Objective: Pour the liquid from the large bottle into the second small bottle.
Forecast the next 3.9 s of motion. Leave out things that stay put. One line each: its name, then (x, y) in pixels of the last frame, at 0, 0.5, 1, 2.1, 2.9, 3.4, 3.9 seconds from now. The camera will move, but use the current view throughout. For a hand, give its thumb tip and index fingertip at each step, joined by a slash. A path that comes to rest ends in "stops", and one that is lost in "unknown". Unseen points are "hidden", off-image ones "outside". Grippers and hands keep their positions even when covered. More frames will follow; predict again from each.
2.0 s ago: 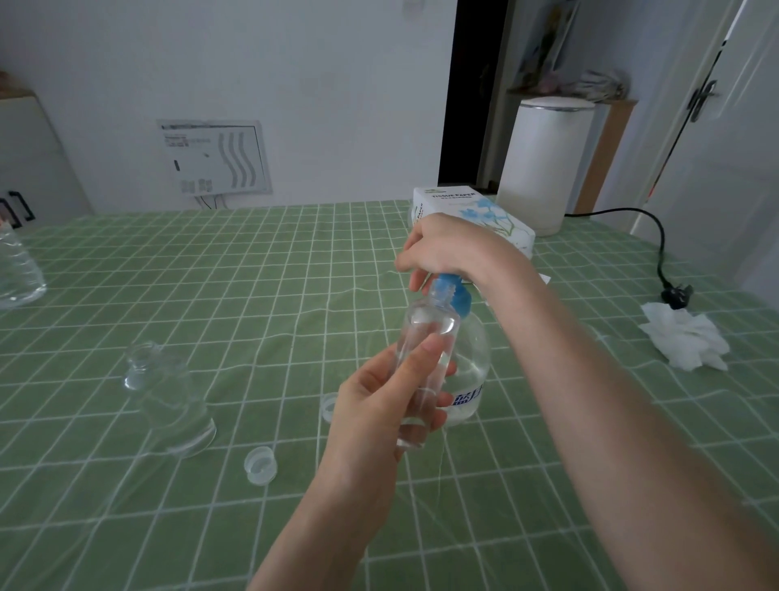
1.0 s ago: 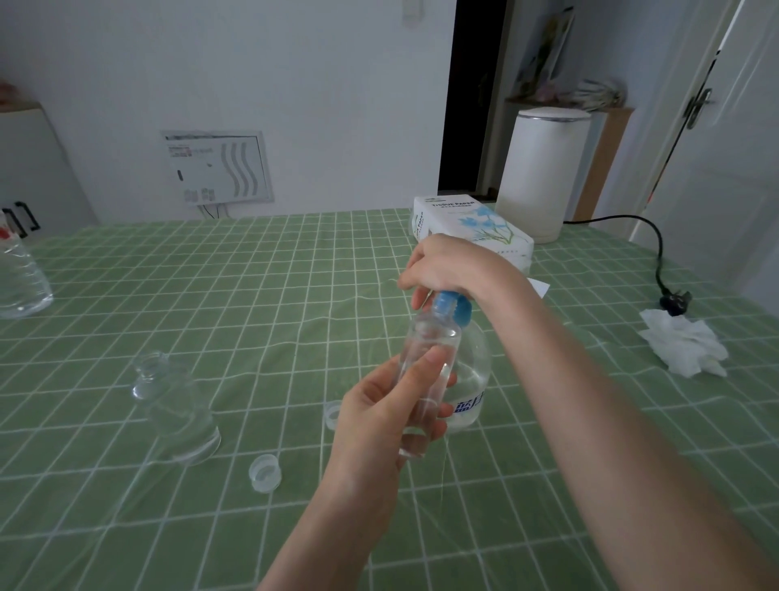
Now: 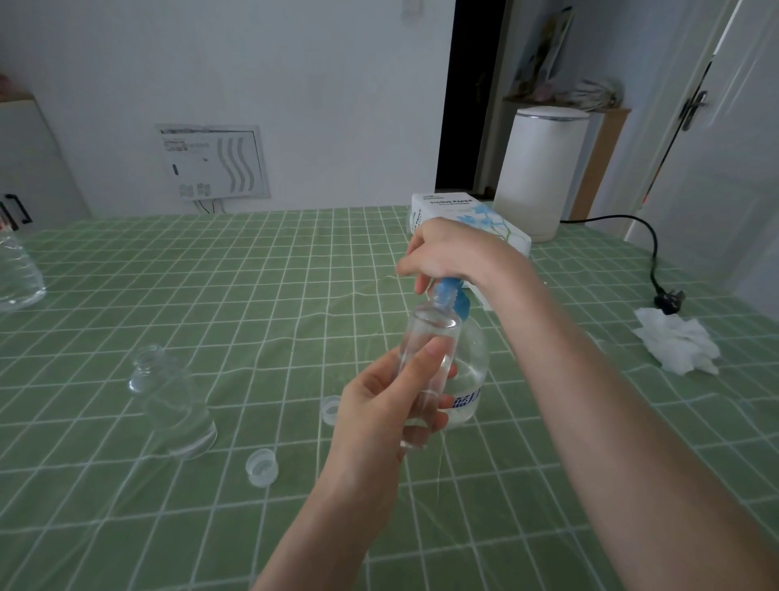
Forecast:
left hand: (454, 349)/(460, 357) (454, 349)/(460, 357) (451, 348)/(458, 356) (454, 355)/(462, 358) (450, 355)/(459, 359) (446, 355)/(455, 353) (444, 363)/(443, 339)
right hand: (399, 269)/(405, 265) (398, 281)/(404, 274) (396, 267)/(402, 268) (390, 279)/(400, 276) (393, 279)/(402, 273) (394, 255)/(404, 261) (385, 243)/(377, 250)

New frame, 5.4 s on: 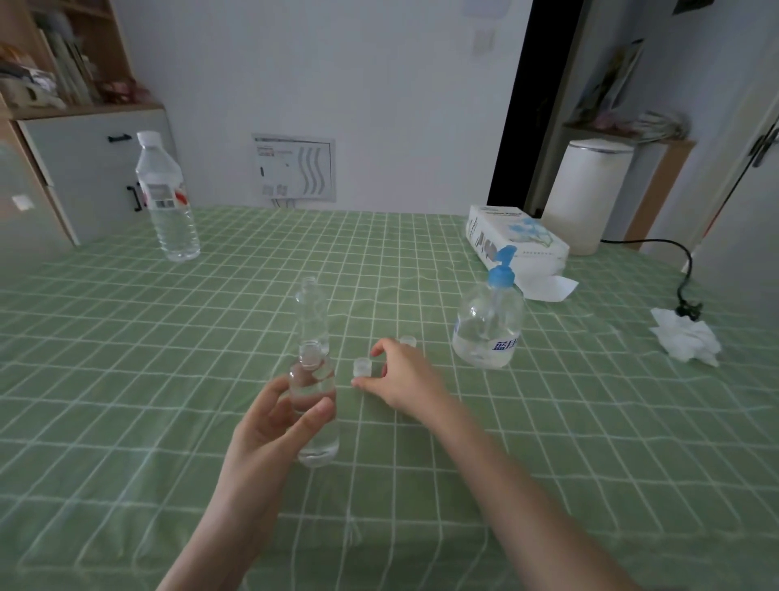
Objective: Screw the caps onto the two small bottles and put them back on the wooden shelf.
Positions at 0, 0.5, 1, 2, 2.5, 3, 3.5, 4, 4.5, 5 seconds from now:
small clear plastic bottle: (314, 406) (315, 409) (350, 436) (348, 432) (353, 422) (351, 416) (361, 413) (350, 414) (355, 402) (352, 362)
translucent white bottle cap: (363, 368) (366, 370) (389, 383) (381, 374) (383, 365) (377, 361) (388, 362) (374, 359) (377, 352) (354, 315)
left hand: (332, 415)/(329, 377) (332, 421)/(333, 385) (370, 458)/(370, 415) (375, 450)/(373, 401) (381, 437)/(378, 390) (375, 433)/(372, 386) (383, 437)/(380, 390) (374, 433)/(371, 383) (381, 429)/(372, 374) (377, 369)/(360, 341)
right hand: (348, 377)/(370, 350) (354, 385)/(354, 370) (381, 401)/(365, 372) (359, 391)/(375, 380) (363, 379)/(374, 370) (363, 375)/(361, 351) (363, 380)/(376, 360) (359, 383)/(352, 340) (366, 371)/(357, 333) (397, 341)/(408, 309)

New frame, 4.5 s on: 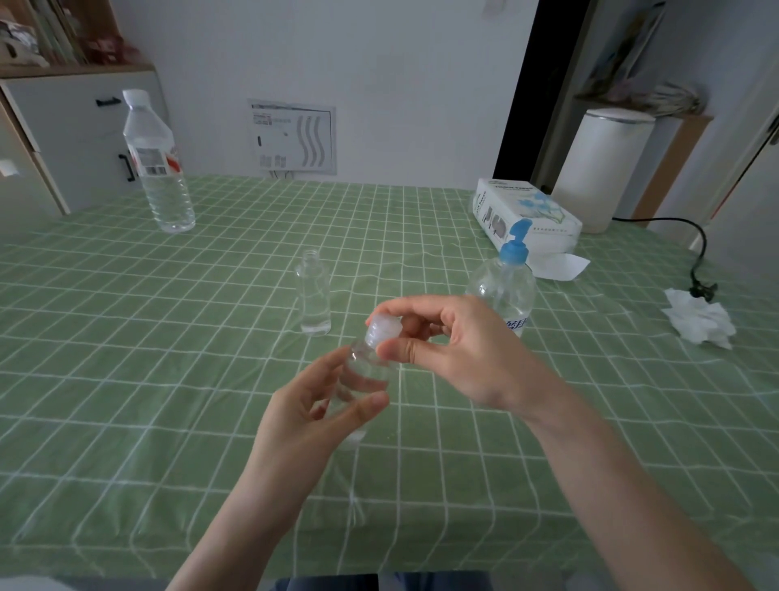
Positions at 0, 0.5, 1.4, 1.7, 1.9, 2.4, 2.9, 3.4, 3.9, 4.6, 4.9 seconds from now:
small clear plastic bottle: (362, 384) (357, 338) stops
small clear plastic bottle: (313, 292) (313, 292) (313, 292) (313, 292) (312, 288) (296, 326) (337, 438) (364, 433) (366, 421) stops
translucent white bottle cap: (383, 330) (359, 291) (366, 292) stops
translucent white bottle cap: (413, 321) (413, 321) (417, 326) (420, 344) (419, 355) (403, 353) (384, 383) (382, 372) (381, 351) stops
left hand: (388, 411)/(377, 353) (383, 348)/(364, 318) (318, 371)/(317, 338) (329, 317)/(287, 292) (334, 304)/(302, 290) (318, 328)/(303, 317) (364, 453)/(353, 420) (385, 458)/(367, 408) (393, 440)/(378, 402) (394, 432)/(380, 398) (395, 436)/(381, 406)
right hand: (372, 350)/(362, 310) (402, 319)/(414, 286) (404, 329)/(415, 319) (406, 349)/(415, 339) (405, 359)/(414, 349) (386, 358)/(388, 345) (374, 399)/(382, 368) (383, 366)/(361, 333) (360, 369)/(357, 318) (359, 360)/(353, 334) (355, 359)/(359, 339)

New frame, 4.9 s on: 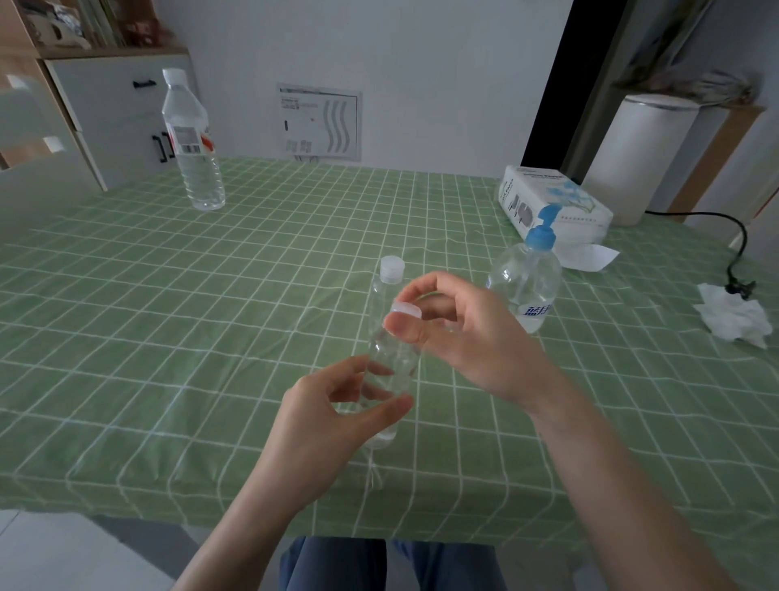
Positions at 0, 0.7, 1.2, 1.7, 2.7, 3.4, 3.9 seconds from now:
small clear plastic bottle: (383, 299) (383, 299) (383, 299) (383, 299) (384, 304) (436, 171) (529, 306)
small clear plastic bottle: (391, 377) (392, 382) (386, 383) (385, 377) (315, 312) (270, 194) (251, 287)
translucent white bottle cap: (392, 269) (392, 269) (392, 269) (392, 269) (392, 269) (457, 151) (537, 265)
translucent white bottle cap: (405, 313) (408, 319) (399, 321) (397, 317) (309, 259) (269, 178) (246, 259)
left hand: (416, 403)/(403, 378) (418, 412)/(406, 382) (411, 411)/(406, 381) (410, 408)/(401, 380) (335, 315)/(339, 308) (274, 190)/(298, 225) (259, 258)/(290, 321)
right hand: (382, 326)/(385, 310) (390, 333)/(391, 312) (395, 330)/(371, 310) (385, 326)/(366, 318) (364, 317)/(373, 289) (427, 206)/(421, 216) (509, 324)/(496, 337)

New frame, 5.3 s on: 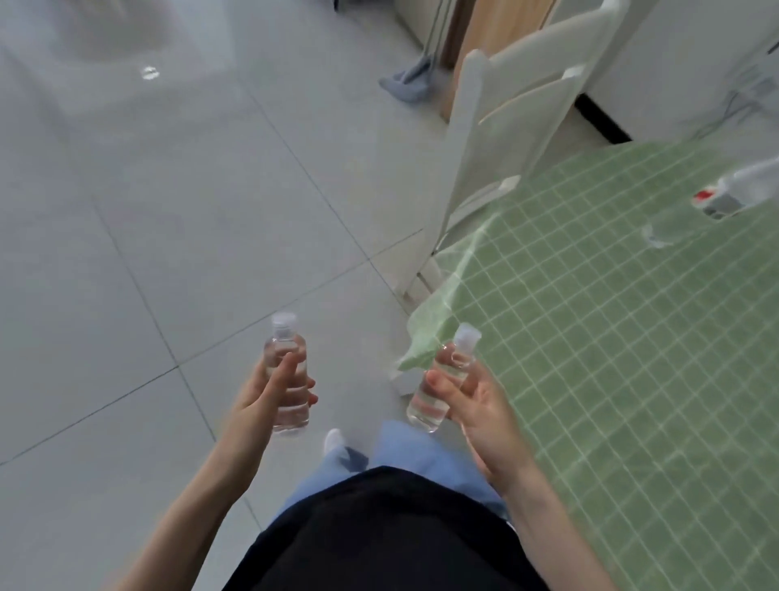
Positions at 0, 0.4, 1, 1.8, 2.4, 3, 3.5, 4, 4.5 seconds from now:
small clear plastic bottle: (441, 384) (365, 263) (344, 117) outside outside outside outside outside outside
small clear plastic bottle: (287, 380) (238, 298) (220, 105) outside outside outside outside outside outside
translucent white bottle cap: (466, 336) (378, 221) (355, 82) outside outside outside outside outside outside
translucent white bottle cap: (284, 324) (224, 252) (205, 68) outside outside outside outside outside outside
left hand: (295, 354)/(305, 350) (238, 276)/(253, 276) (217, 67)/(233, 112) outside outside outside outside outside outside
right hand: (427, 382)/(426, 364) (351, 266)/(356, 260) (334, 126)/(337, 119) outside outside outside outside outside outside

